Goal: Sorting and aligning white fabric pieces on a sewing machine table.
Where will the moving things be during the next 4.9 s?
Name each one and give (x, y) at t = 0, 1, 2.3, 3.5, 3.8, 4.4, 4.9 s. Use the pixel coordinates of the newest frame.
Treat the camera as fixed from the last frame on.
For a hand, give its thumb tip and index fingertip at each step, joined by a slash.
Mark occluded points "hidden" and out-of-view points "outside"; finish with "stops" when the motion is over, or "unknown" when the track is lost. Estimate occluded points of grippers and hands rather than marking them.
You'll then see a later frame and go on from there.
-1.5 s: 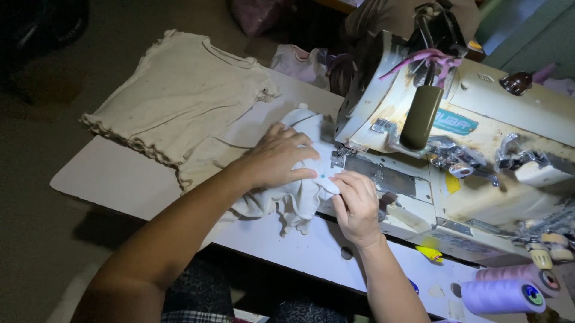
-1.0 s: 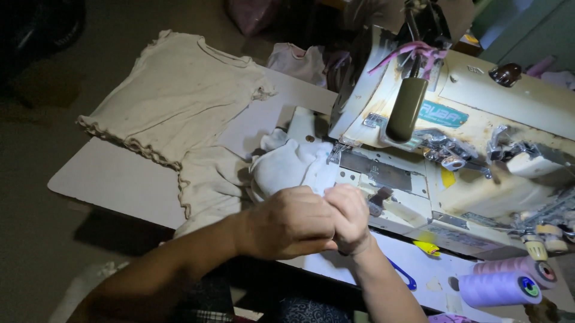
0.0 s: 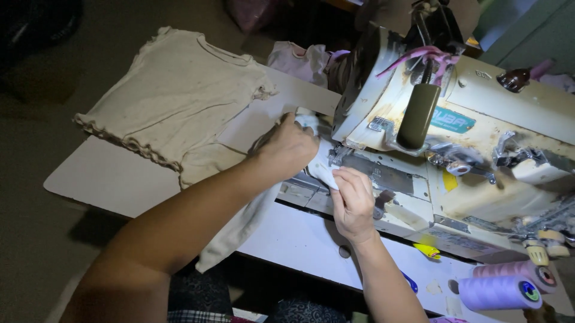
white dotted garment: (292, 170) (302, 187) (288, 184) (291, 177) (286, 174) (292, 170) (293, 169)
left hand: (302, 145)/(306, 148) (322, 184)/(313, 176) (326, 241)/(318, 231) (315, 160)/(307, 153) (331, 244)/(329, 239) (310, 176)/(307, 178) (306, 152)/(305, 158)
right hand: (332, 182)/(331, 179) (324, 215)/(331, 207) (322, 207)/(320, 202) (332, 187)/(329, 180) (322, 207)/(322, 195) (326, 208)/(330, 199) (329, 189)/(329, 183)

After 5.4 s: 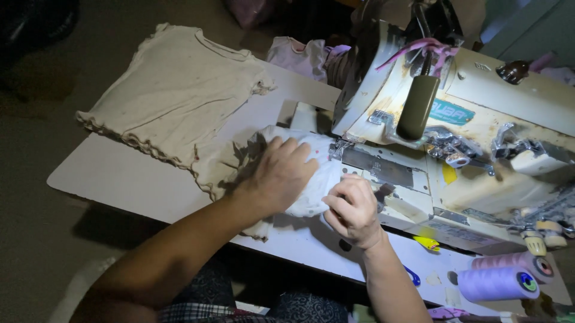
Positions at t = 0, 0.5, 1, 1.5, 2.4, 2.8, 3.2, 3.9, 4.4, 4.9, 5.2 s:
white dotted garment: (292, 175) (291, 169) (291, 172) (287, 170) (286, 169) (276, 167) (277, 168) (275, 169) (279, 169) (289, 170) (286, 173)
blue-handled thread snips: (411, 275) (386, 254) (385, 250) (353, 182) (313, 222) (329, 225) (352, 189) (337, 175) (349, 229) (335, 236) (357, 214)
left hand: (323, 173)/(308, 175) (312, 173)/(326, 173) (325, 164)/(324, 178) (335, 157)/(328, 163) (281, 142)/(284, 134) (331, 165)/(326, 160) (331, 151)/(319, 157) (326, 145)/(313, 154) (325, 165)/(321, 151) (294, 131)/(296, 127) (311, 152)/(309, 152)
right hand: (324, 203)/(325, 201) (369, 251)/(369, 238) (395, 248)/(387, 240) (342, 182)/(349, 170) (295, 220)/(308, 175) (313, 224)/(316, 193) (342, 185)/(344, 167) (332, 174)/(331, 162) (329, 225)/(329, 205) (324, 238)/(319, 218) (343, 206)/(344, 185)

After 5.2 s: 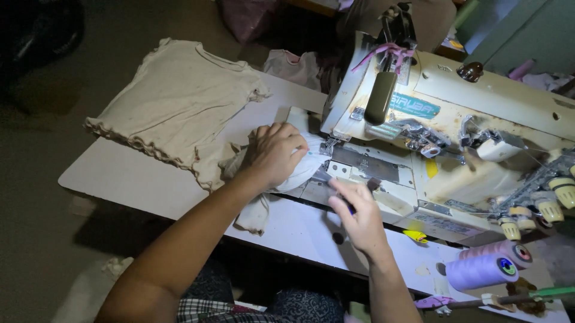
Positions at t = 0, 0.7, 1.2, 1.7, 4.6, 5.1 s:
white dotted garment: (280, 170) (281, 166) (288, 172) (289, 177) (275, 149) (275, 149)
blue-handled thread snips: (344, 203) (347, 175) (341, 221) (331, 232) hidden hidden
left hand: (303, 150)/(301, 150) (294, 156)/(289, 151) (306, 188)/(311, 179) (294, 203)/(317, 180) (324, 133)/(336, 120) (346, 136)/(357, 128)
right hand: (332, 198)/(333, 179) (339, 174)/(338, 157) (328, 203)/(325, 199) (320, 210)/(318, 207) unknown

